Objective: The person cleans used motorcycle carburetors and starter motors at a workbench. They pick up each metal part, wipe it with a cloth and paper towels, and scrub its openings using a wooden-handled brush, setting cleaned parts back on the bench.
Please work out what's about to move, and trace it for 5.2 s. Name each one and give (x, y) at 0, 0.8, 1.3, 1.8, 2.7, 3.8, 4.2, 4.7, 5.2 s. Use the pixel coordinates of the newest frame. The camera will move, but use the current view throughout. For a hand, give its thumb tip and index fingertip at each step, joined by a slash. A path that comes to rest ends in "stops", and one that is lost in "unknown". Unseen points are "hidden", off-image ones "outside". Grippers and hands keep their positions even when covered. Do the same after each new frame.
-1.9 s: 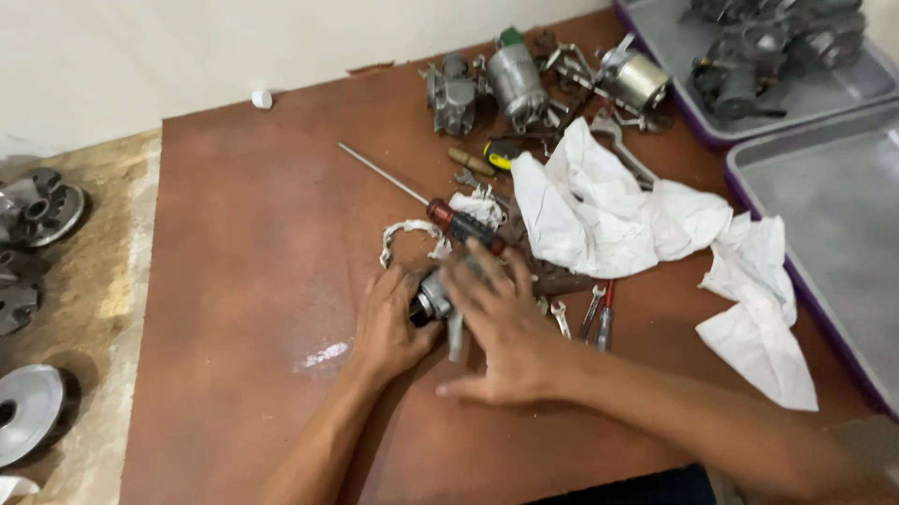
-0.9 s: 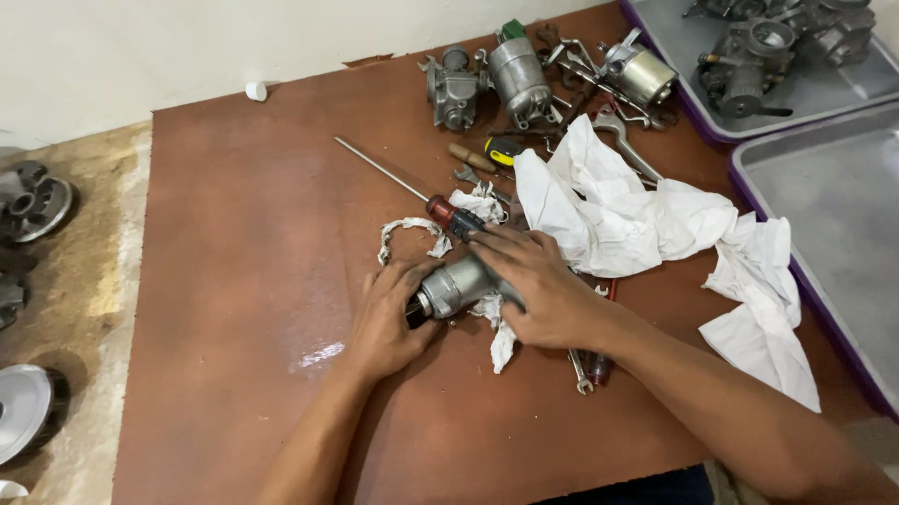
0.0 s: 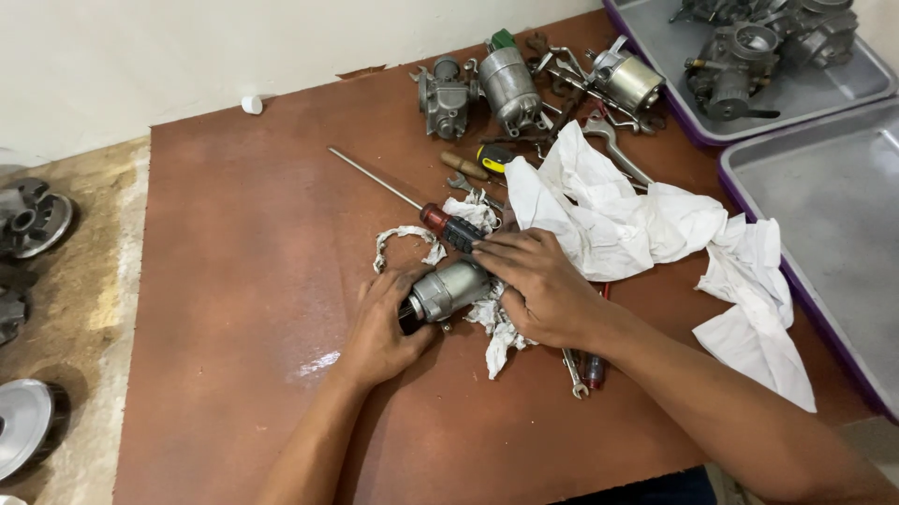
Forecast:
left hand: (428, 329)/(424, 269) (427, 328)/(424, 275) (450, 329)/(426, 280) (444, 324)/(414, 285) (445, 329)/(424, 278) (419, 322)/(408, 251) (443, 330)/(422, 266) stops
right hand: (507, 289)/(478, 252) (486, 322)/(453, 273) (484, 318)/(455, 273) (487, 329)/(455, 281) (489, 314)/(445, 268) (491, 325)/(450, 271) (488, 342)/(451, 286) (487, 317)/(453, 263) (498, 323)/(457, 267)

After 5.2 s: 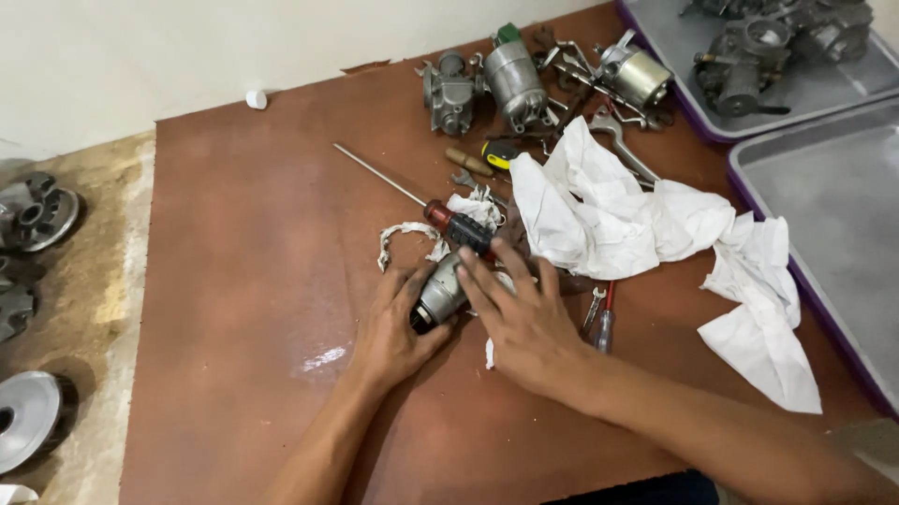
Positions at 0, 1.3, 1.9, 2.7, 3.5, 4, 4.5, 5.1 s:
silver starter motor with splined shaft: (441, 292) (443, 294) (448, 290) (449, 292) (446, 292) (445, 297) (464, 306) (472, 312)
left hand: (445, 328)/(431, 264) (445, 328)/(431, 267) (448, 324)/(431, 267) (449, 327)/(431, 268) (458, 345)/(427, 258) (447, 352)/(420, 246) (439, 347)/(419, 251) (441, 340)/(441, 294)
right hand: (506, 323)/(466, 267) (501, 321)/(457, 250) (522, 287)/(488, 222) (509, 300)/(470, 244) (484, 309)/(456, 251) (484, 310)/(454, 259) (497, 316)/(473, 273) (502, 325)/(478, 276)

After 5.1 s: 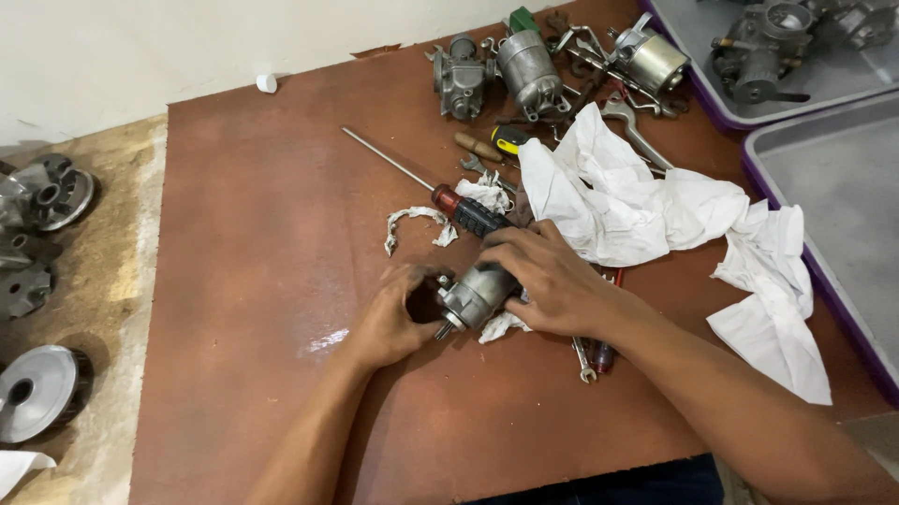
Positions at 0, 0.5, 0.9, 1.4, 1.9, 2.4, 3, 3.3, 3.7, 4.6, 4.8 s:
silver starter motor with splined shaft: (476, 295) (475, 306) (472, 311) (469, 298) (479, 274) (478, 272) (473, 279) (470, 282) (463, 290) (457, 280) (454, 279)
large white paper towel: (620, 196) (620, 196) (620, 196) (620, 196) (620, 196) (620, 196) (620, 196) (620, 196) (620, 196) (625, 188) (629, 179)
left hand: (446, 322)/(447, 276) (444, 321)/(449, 280) (442, 316)/(446, 263) (424, 298)/(437, 268) (422, 313)/(434, 260) (447, 311)/(438, 253) (445, 308)/(437, 257) (448, 315)/(437, 256) (457, 312)/(435, 257) (450, 302)/(430, 248) (447, 302)/(426, 251)
right hand: (506, 307)/(484, 258) (506, 319)/(489, 270) (501, 330)/(486, 284) (500, 318)/(486, 275) (492, 304)/(493, 244) (491, 303)/(490, 244) (485, 314)/(487, 254) (476, 319)/(484, 260) (470, 334)/(479, 274) (562, 249)/(555, 218) (607, 202)/(597, 190)

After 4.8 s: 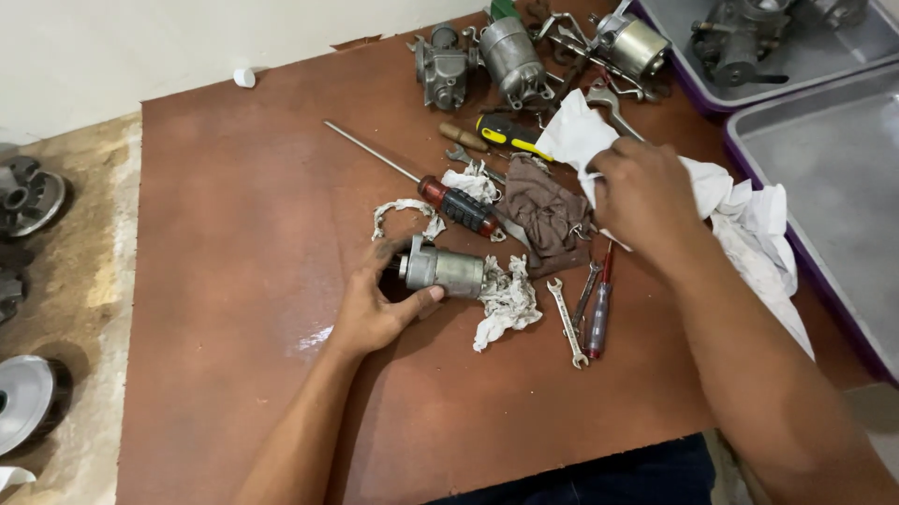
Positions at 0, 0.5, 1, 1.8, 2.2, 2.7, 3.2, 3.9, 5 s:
wooden-handled brush: (469, 140) (469, 140) (469, 128) (505, 136) (523, 250) (514, 293) (514, 299) (509, 311) (512, 313)
large white paper towel: (618, 163) (631, 170) (623, 187) stops
right hand: (597, 189)/(586, 177) (539, 201)/(532, 179) (517, 162)/(526, 158) (496, 210)/(490, 203) (462, 273)/(465, 264) (459, 284)/(461, 274) (455, 282)/(461, 274) (457, 293)/(462, 282) (454, 296)/(466, 287)

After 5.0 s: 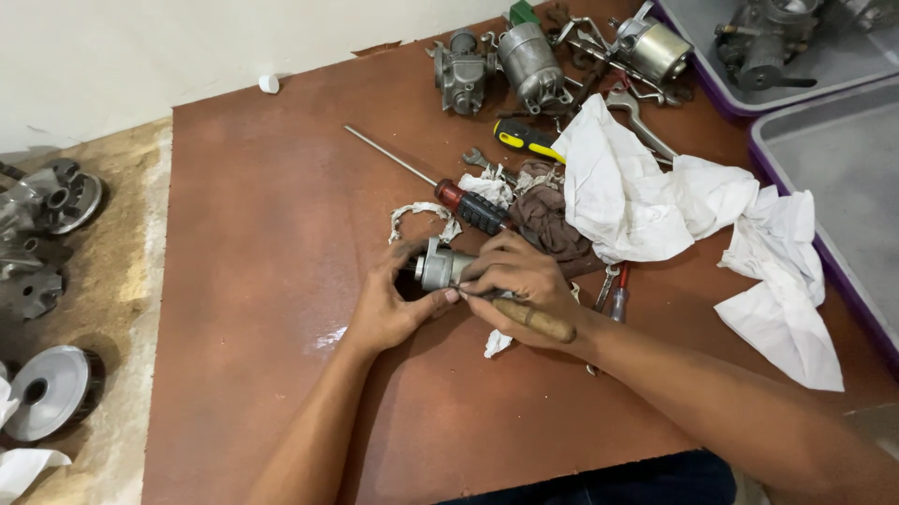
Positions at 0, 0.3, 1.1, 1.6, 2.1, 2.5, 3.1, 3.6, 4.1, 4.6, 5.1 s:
silver starter motor with splined shaft: (455, 268) (453, 268) (473, 281) (469, 282) (466, 282) (466, 281) (462, 293) (458, 290) (463, 291) (465, 283) (466, 279)
wooden-handled brush: (523, 313) (524, 309) (542, 248) (552, 265) (561, 290) (558, 295) (552, 309) (545, 311) (550, 305) (541, 309) (538, 316)
left hand: (455, 297)/(432, 245) (455, 296)/(429, 243) (491, 311)/(445, 261) (488, 311)/(442, 256) (486, 312)/(431, 233) (485, 314)/(433, 232) (493, 309)/(443, 235) (496, 325)/(455, 229) (495, 307)/(461, 248) (486, 303)/(453, 249) (484, 305)/(455, 252)
right hand: (465, 296)/(476, 287) (465, 294)/(470, 286) (478, 250)/(477, 243) (482, 257)/(481, 250) (490, 271)/(490, 261) (484, 276)/(486, 264) (482, 290)/(480, 274) (479, 292)/(475, 276) (484, 293)/(477, 273) (474, 297)/(469, 276) (475, 302)/(474, 289)

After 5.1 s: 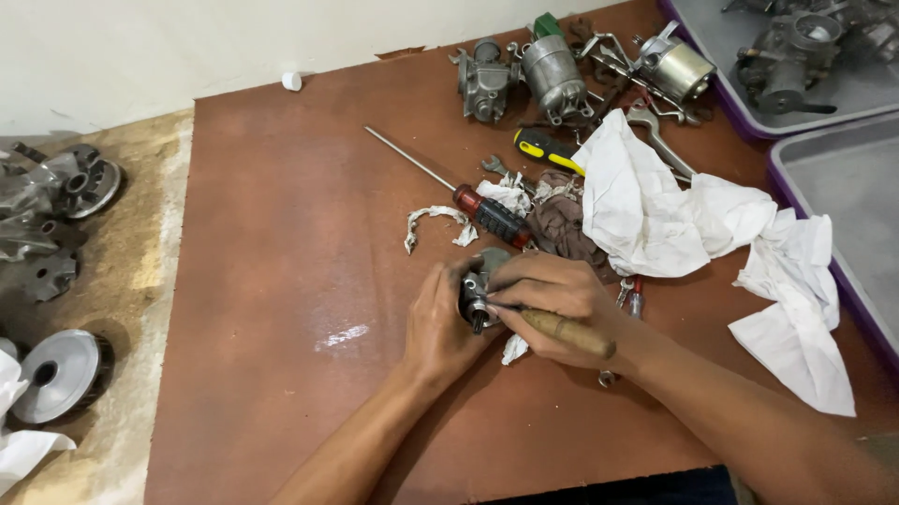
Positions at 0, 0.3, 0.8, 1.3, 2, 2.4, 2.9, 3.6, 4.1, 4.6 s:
silver starter motor with splined shaft: (482, 288) (484, 288) (472, 278) (469, 276) (461, 276) (463, 274) (474, 266) (460, 244) stops
wooden-handled brush: (556, 327) (554, 324) (572, 302) (561, 309) (561, 295) (565, 289) (581, 267) (560, 282) (551, 282) (559, 275)
left hand: (498, 314)/(472, 260) (497, 312)/(473, 257) (495, 303)/(450, 230) (491, 313)/(445, 221) (418, 251)/(458, 242) (390, 241)/(456, 239) (454, 288)/(451, 239) (429, 248)/(436, 238) (431, 249)/(439, 248) (435, 250)/(441, 250)
right hand: (493, 310)/(494, 298) (494, 311)/(496, 303) (502, 298)/(497, 286) (499, 302)/(494, 288) (492, 293)/(489, 284) (495, 289)/(492, 279) (509, 265)/(503, 260) (498, 273)/(495, 263) (490, 267)/(491, 264) (499, 268)/(498, 262)

